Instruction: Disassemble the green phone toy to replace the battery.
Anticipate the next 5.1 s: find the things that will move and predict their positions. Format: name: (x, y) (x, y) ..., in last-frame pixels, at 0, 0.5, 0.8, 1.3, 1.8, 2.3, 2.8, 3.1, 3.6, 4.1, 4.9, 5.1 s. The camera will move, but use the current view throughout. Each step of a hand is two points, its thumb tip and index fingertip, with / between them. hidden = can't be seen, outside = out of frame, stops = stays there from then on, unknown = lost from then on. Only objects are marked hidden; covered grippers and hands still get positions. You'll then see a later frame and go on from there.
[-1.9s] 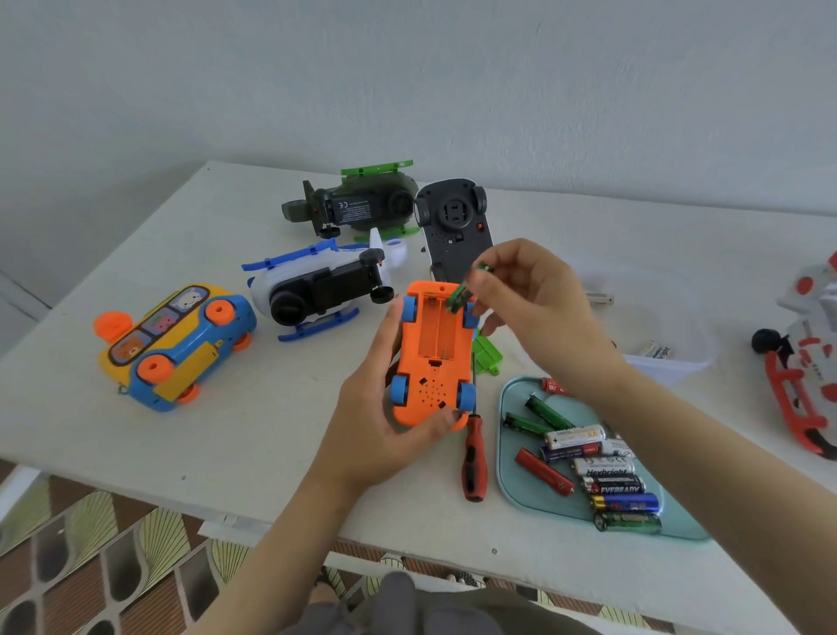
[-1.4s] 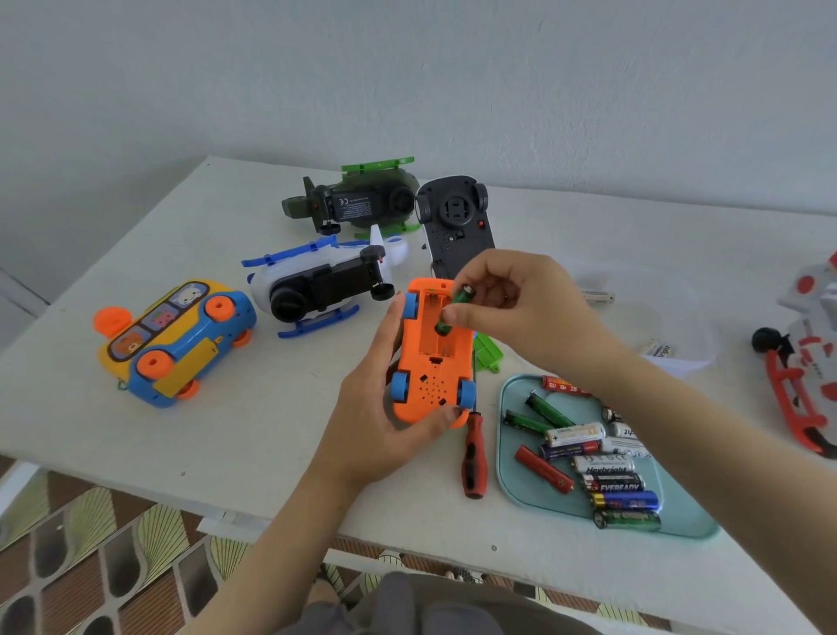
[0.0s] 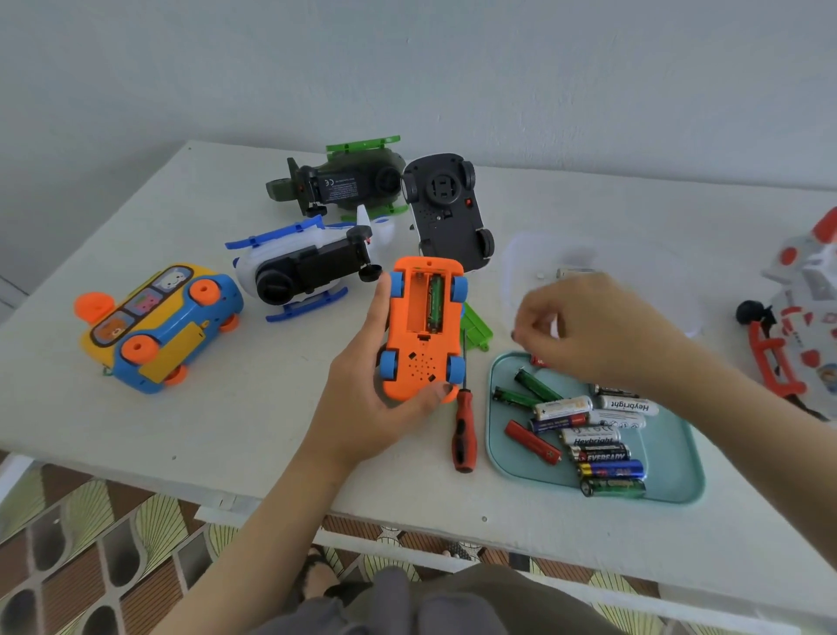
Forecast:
green AA battery: (538, 388) (521, 375) (477, 300) (416, 309) (411, 308) (419, 301) stops
green battery cover: (476, 327) (476, 327) (476, 327) (476, 327) (476, 327) (476, 327) (476, 327) (476, 327) (467, 319) (463, 324) (478, 247) (443, 273)
right hand: (516, 321)/(520, 335) (521, 372)/(535, 373) (479, 313)/(458, 282) (426, 302)/(420, 305) (414, 318)/(410, 291) (410, 322)/(430, 254) (507, 287)/(505, 295) (528, 366)/(528, 362) (465, 309)/(463, 314) (467, 319)/(472, 328) (500, 272)/(480, 275) (464, 291)/(463, 295)

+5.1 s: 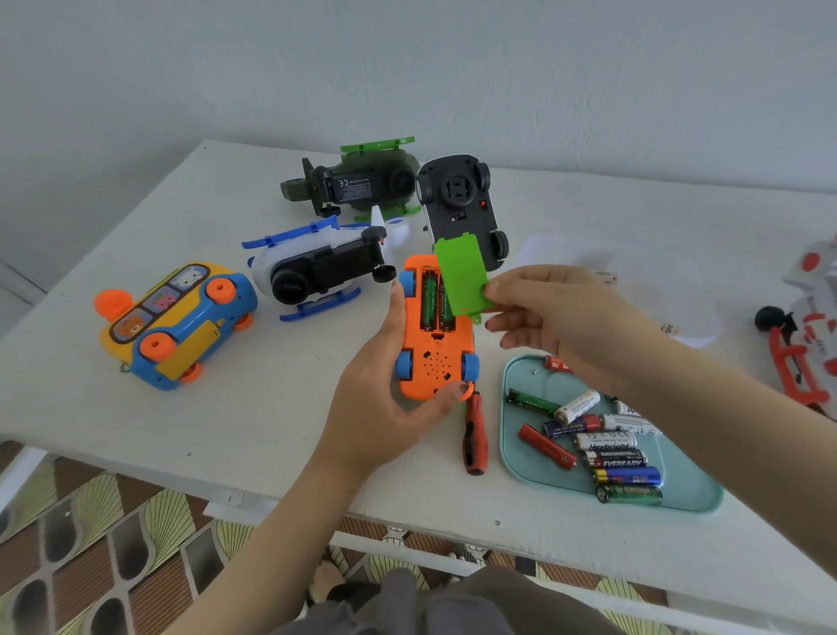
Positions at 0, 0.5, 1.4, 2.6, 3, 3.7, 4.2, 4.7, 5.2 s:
green battery cover: (464, 275) (438, 299) (433, 295) (433, 296) (440, 298) (438, 301) (432, 300) stops
left hand: (461, 380)/(401, 283) (469, 375)/(400, 284) (470, 378)/(398, 283) (467, 383)/(422, 298) stops
right hand: (479, 293)/(479, 297) (460, 308)/(477, 300) (455, 303)/(483, 304) (453, 308)/(466, 309) (525, 335)/(515, 346) (522, 347)/(511, 360) (514, 356)/(520, 354) (515, 348)/(522, 354) (500, 345)/(493, 359)

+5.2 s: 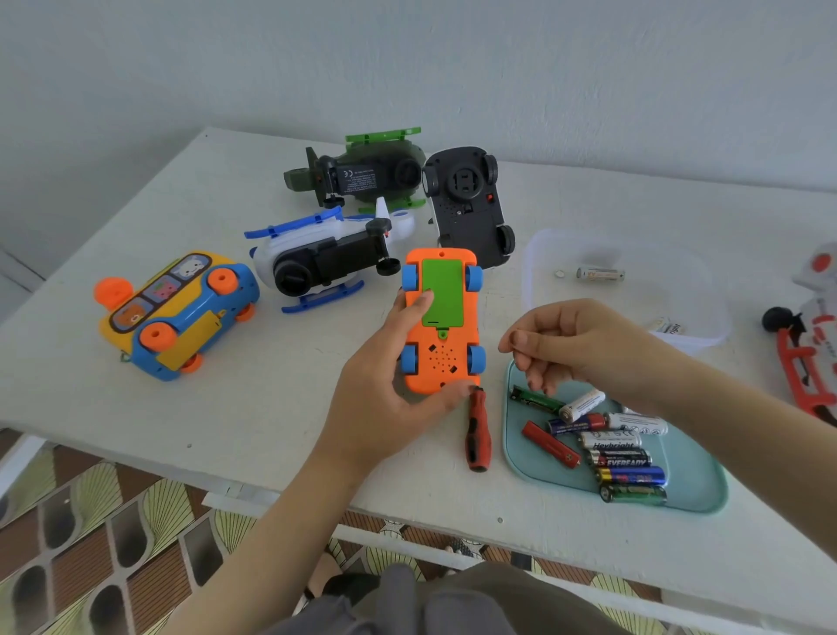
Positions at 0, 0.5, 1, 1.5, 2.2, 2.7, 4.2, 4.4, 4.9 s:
tiny screw: (501, 350) (491, 340) (472, 338) hidden hidden hidden (441, 330) stops
right hand: (506, 341)/(498, 355) (509, 344)/(488, 343) (475, 339)/(470, 331) (473, 343)/(437, 305) (471, 339)/(445, 318) (459, 326)/(436, 311) (450, 326)/(441, 283) (444, 330)/(444, 283) (442, 329)/(451, 289)

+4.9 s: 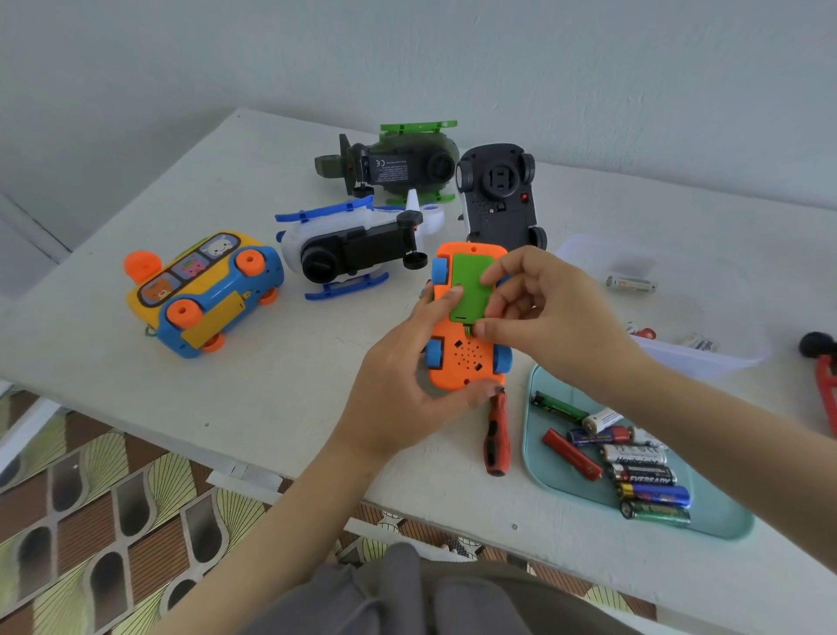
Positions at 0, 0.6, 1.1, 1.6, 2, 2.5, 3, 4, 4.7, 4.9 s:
red-handled screwdriver: (497, 424) (497, 424) (504, 433) (538, 252) (525, 243) (519, 246) stops
right hand: (470, 328)/(483, 288) (519, 437)/(467, 431) (509, 458)/(494, 445) (535, 259)/(549, 180) (524, 247)/(547, 170) (519, 245)/(538, 172) (499, 254)/(534, 174) (505, 196)/(500, 141) (550, 194)/(506, 162) (525, 219)/(510, 151)

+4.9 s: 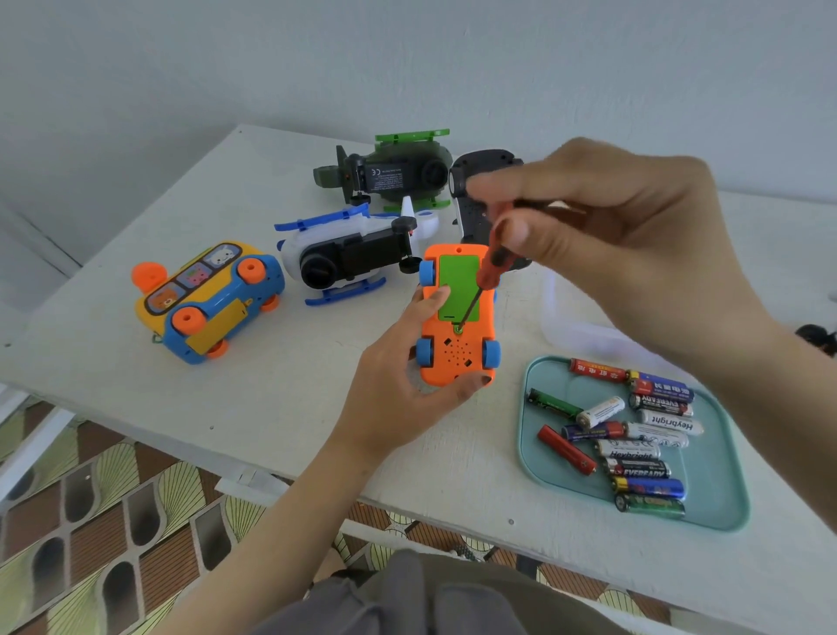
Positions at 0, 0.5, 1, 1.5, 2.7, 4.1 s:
red-handled screwdriver: (497, 250) (496, 262) (495, 266) (507, 266) (513, 257) (520, 242)
right hand: (503, 219)/(486, 156) (486, 222)/(481, 160) (470, 239)/(466, 182) (495, 244)/(500, 172) (534, 228)/(491, 198) (545, 202)/(505, 158)

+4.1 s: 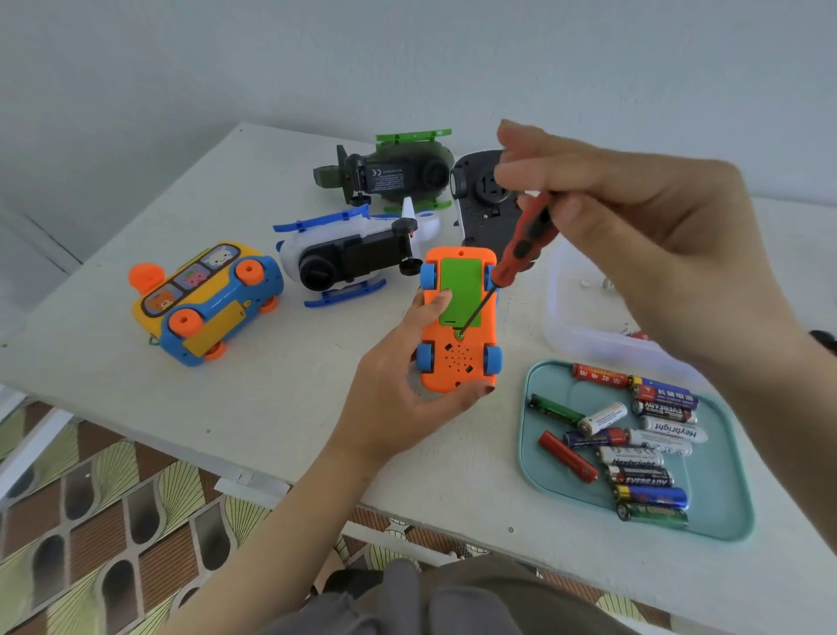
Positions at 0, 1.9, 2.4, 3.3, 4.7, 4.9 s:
red-handled screwdriver: (522, 247) (518, 272) (522, 270) (501, 254) (493, 269) (538, 232)
right hand: (549, 207)/(507, 161) (493, 206)/(566, 234) (517, 265)/(491, 236) (507, 209)/(459, 152) (488, 218)/(480, 208) (558, 154)/(558, 125)

